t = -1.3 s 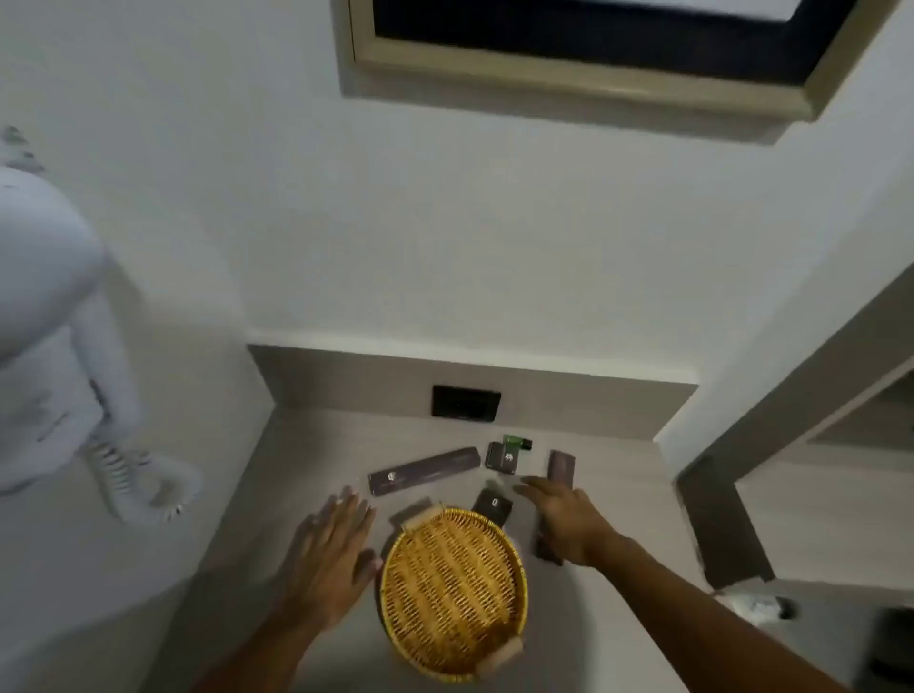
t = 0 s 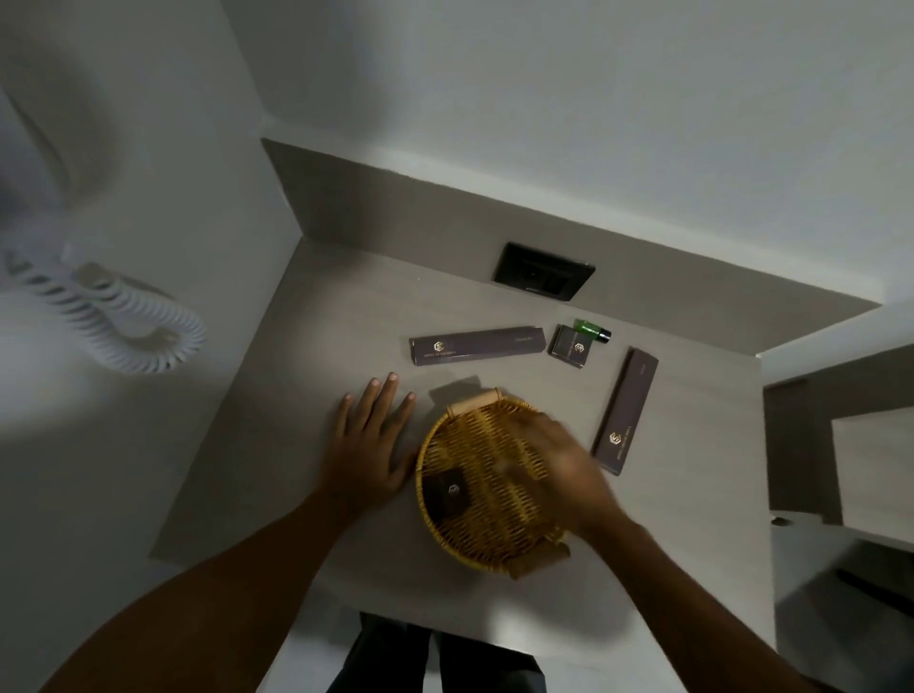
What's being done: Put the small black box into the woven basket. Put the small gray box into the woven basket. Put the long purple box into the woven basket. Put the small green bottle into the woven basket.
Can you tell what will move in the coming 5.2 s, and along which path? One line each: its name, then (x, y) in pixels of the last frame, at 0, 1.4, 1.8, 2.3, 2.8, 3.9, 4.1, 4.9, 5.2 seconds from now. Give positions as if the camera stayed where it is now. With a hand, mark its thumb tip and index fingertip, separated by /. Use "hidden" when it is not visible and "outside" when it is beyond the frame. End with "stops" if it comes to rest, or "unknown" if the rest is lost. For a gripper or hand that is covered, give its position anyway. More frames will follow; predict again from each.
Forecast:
small gray box: (570, 346) (486, 475) stops
long purple box: (626, 410) (626, 410) (622, 400) (559, 507) (514, 514) stops
long purple box: (477, 344) (477, 344) (477, 344) (477, 344) (477, 344) (558, 430) (509, 432) (502, 434) (502, 434)
small green bottle: (593, 330) (593, 330) (593, 330) (593, 330) (593, 330) (593, 330) (593, 330) (598, 341) (567, 442)
right hand: (519, 452)/(519, 411) (513, 465)/(528, 426) (606, 444)/(634, 443) (624, 520)/(594, 480) (558, 501)/(546, 465) (606, 439)/(581, 407) (550, 437)/(529, 407) (595, 344)/(597, 333) (552, 452)/(548, 434)

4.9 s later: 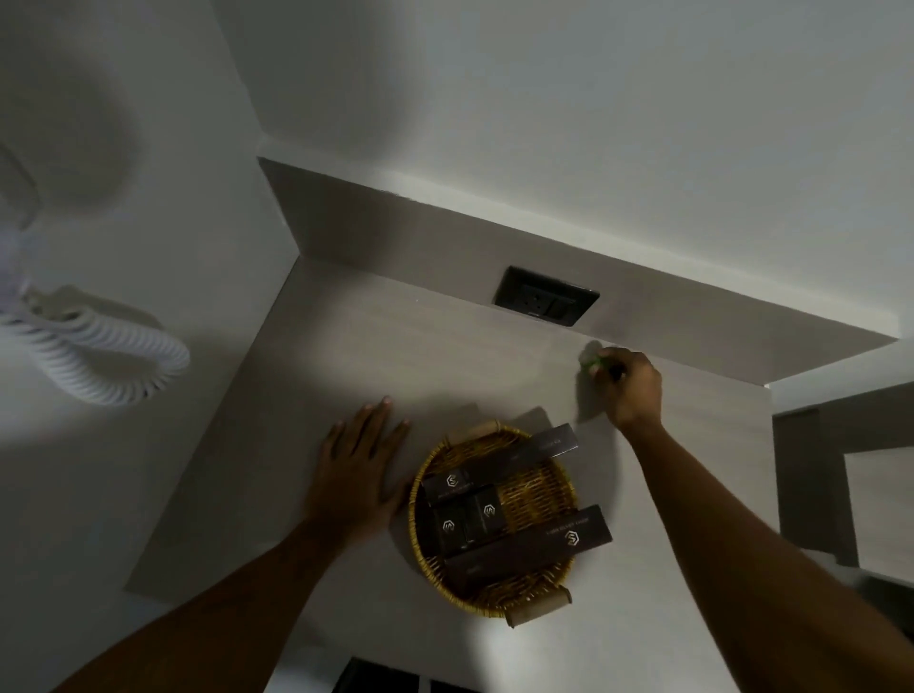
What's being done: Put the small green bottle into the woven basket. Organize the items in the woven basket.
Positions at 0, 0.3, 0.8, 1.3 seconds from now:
small green bottle: (603, 367) (570, 476) (551, 486) (535, 495)
left hand: (406, 483)/(402, 423) (402, 490)/(402, 421) (403, 487)/(401, 419) (446, 442)/(439, 427)
right hand: (600, 370)/(601, 358) (553, 486)/(550, 467) (521, 493)/(528, 468) (534, 594)/(561, 608)

